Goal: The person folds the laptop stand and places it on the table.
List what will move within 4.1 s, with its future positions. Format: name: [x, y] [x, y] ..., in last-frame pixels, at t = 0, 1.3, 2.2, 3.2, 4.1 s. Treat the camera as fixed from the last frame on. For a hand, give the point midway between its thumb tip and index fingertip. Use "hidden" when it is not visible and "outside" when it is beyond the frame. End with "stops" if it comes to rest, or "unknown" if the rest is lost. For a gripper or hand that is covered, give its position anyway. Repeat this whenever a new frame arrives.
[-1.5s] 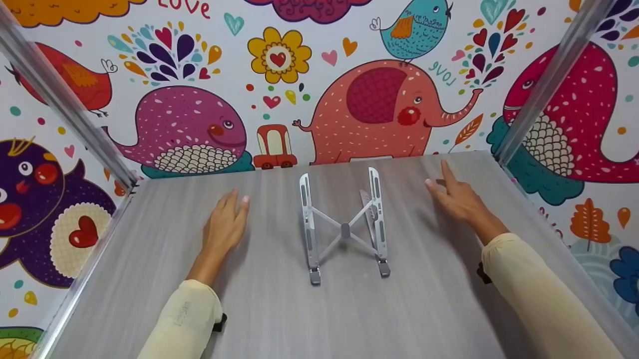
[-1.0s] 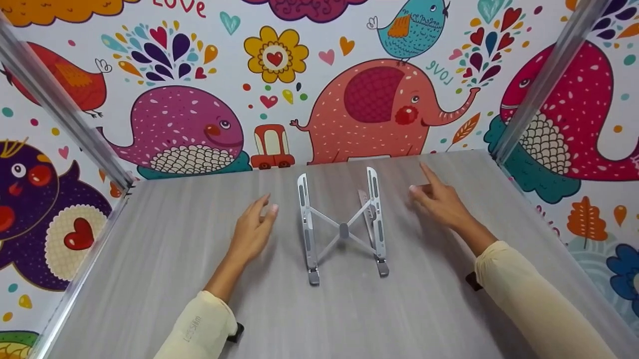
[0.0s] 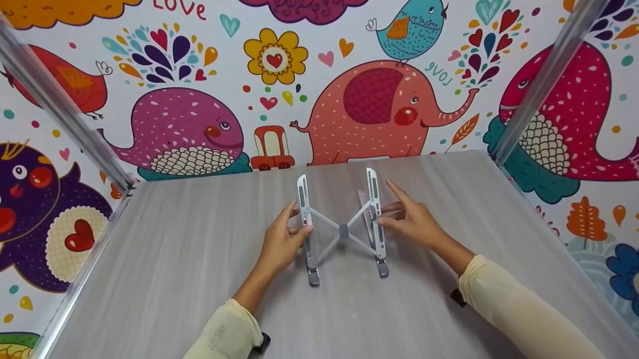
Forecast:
right hand: [381, 205] [376, 216] stops

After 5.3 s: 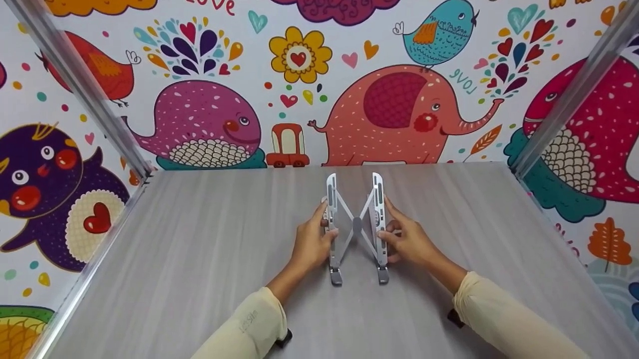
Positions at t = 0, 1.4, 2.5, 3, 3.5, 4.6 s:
left hand: [331, 219] [343, 217] [350, 217] [350, 218] [350, 218] [351, 226]
right hand: [380, 220] [373, 220] [367, 220] [362, 220] [360, 221] [363, 215]

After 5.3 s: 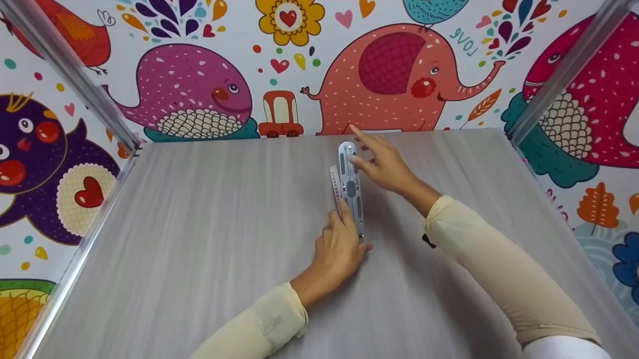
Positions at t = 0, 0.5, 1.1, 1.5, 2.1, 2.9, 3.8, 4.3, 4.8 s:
left hand: [355, 225] [363, 232] [360, 233] [357, 235] [360, 243] [358, 248] [353, 253] [348, 253] [344, 254]
right hand: [350, 147] [336, 156] [339, 158] [338, 158] [339, 158] [343, 159] [352, 162] [357, 164] [358, 165]

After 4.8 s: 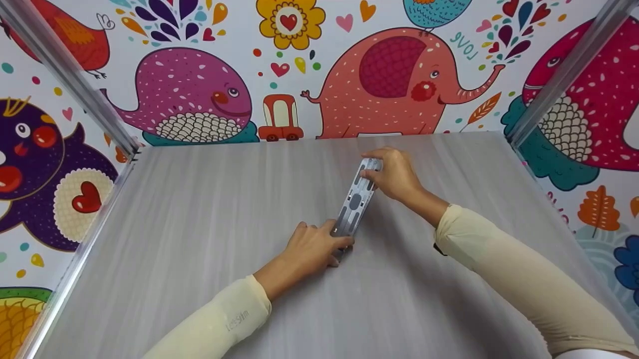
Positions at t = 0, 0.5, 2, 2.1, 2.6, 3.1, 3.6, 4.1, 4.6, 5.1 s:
left hand: [345, 259] [345, 258] [341, 242] [338, 241] [332, 256] [332, 260] [333, 260] [324, 256] [311, 244] [305, 227]
right hand: [360, 169] [361, 168] [372, 159] [370, 165] [361, 193] [362, 200] [363, 199] [364, 199] [374, 202] [385, 212]

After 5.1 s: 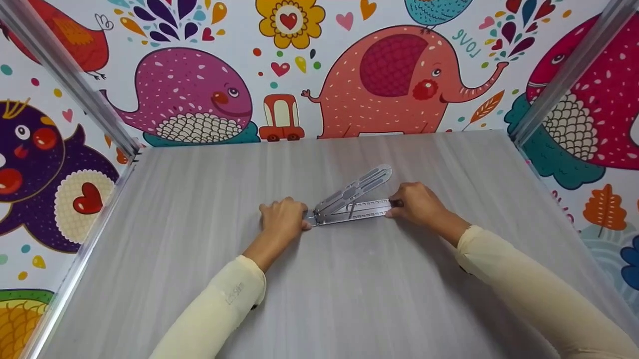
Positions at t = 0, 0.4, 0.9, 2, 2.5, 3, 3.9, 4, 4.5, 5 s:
left hand: [306, 227] [308, 212] [310, 203] [313, 195] [316, 195] [333, 197] [340, 198] stops
right hand: [387, 212] [389, 224] [389, 242] [385, 247] [384, 236] stops

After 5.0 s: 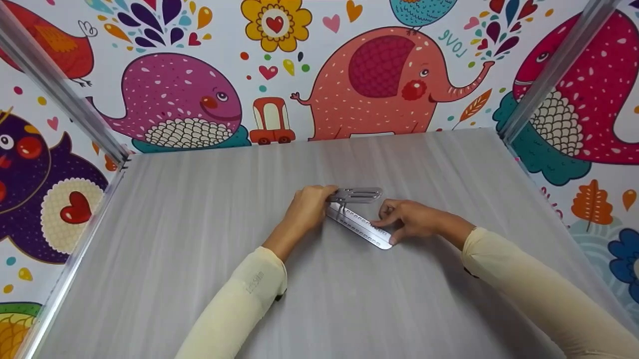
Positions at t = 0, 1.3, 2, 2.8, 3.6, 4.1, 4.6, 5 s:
right hand: [380, 239] [378, 242] [376, 244] [376, 245] [373, 247] [372, 248] stops

